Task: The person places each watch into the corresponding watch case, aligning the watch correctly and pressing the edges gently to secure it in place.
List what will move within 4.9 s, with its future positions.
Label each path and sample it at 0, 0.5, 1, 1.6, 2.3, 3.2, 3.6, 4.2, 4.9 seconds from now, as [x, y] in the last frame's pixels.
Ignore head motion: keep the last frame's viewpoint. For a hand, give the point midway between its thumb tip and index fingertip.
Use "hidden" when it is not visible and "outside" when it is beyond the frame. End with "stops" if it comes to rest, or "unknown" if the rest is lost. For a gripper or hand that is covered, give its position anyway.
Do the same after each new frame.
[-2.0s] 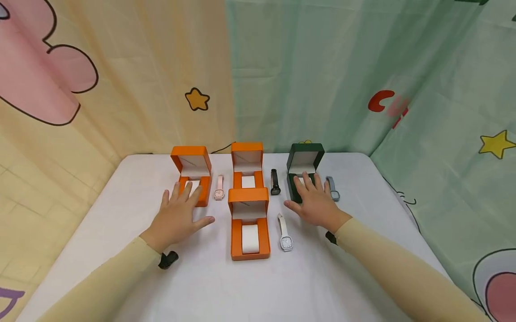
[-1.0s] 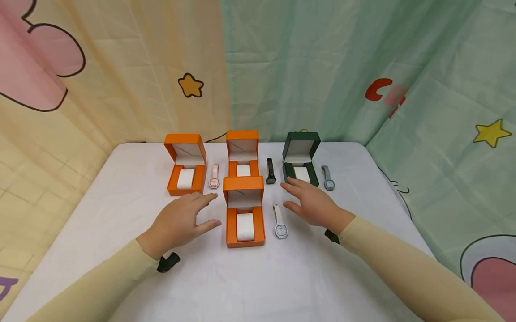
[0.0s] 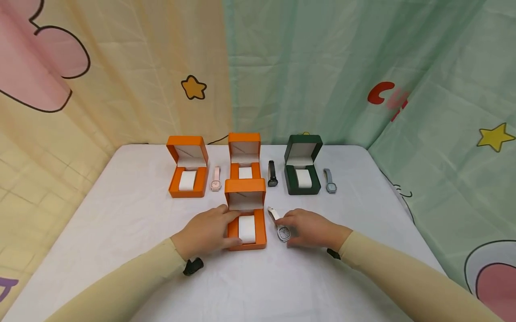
white wristwatch: [284, 233] [283, 233] [281, 234] [282, 232] [283, 219] [281, 193] [276, 186] [269, 180] [264, 181]
white watch cushion: [247, 230] [247, 230] [246, 230] [246, 225] [244, 216] [247, 190] [249, 184] [251, 181] [250, 179]
left hand: [239, 230] [241, 231] [242, 230] [241, 227] [239, 219] [242, 190] [245, 185] [247, 180] [245, 178]
right hand: [280, 237] [280, 236] [278, 238] [280, 235] [282, 223] [278, 197] [273, 190] [264, 183] [260, 183]

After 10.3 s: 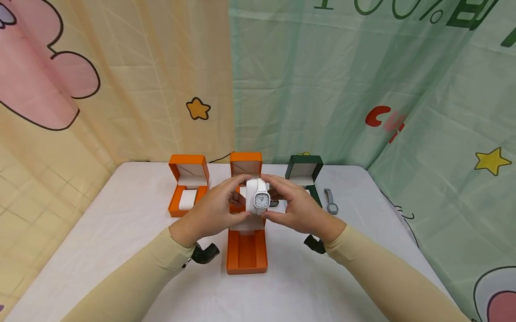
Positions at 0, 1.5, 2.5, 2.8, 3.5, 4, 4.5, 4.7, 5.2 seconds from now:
white wristwatch: [262, 200] [260, 203] [258, 204] [258, 205] [254, 215] [252, 232] [251, 246] stops
white watch cushion: [256, 196] [256, 198] [255, 200] [255, 201] [252, 211] [249, 230] [248, 244] stops
left hand: [250, 197] [252, 200] [252, 202] [252, 202] [245, 211] [244, 232] [242, 244] stops
right hand: [258, 196] [255, 200] [253, 201] [253, 202] [256, 213] [252, 232] [252, 245] stops

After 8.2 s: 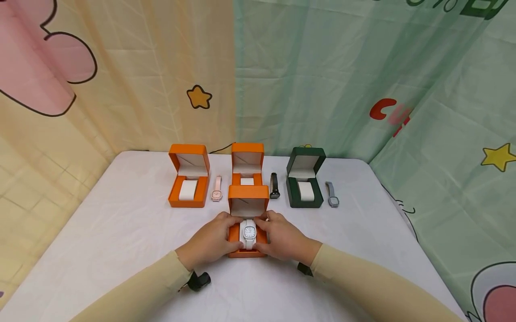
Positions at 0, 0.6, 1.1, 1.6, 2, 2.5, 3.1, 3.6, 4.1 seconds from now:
left hand: [241, 235] [242, 235] [240, 235] [227, 218] [225, 187] [234, 187] [235, 189] stops
right hand: [251, 236] [251, 235] [251, 236] [260, 228] [269, 196] [261, 183] [261, 187] stops

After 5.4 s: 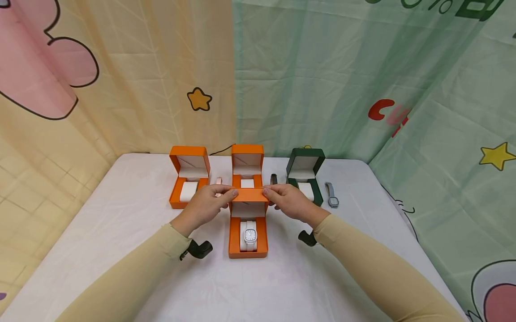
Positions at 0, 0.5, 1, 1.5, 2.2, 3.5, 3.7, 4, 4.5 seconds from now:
left hand: [236, 193] [235, 194] [235, 195] [236, 195] [235, 196] [234, 200] [234, 200] [234, 202] [235, 205]
right hand: [260, 192] [259, 193] [260, 194] [259, 194] [260, 195] [259, 199] [259, 200] [259, 201] [259, 205]

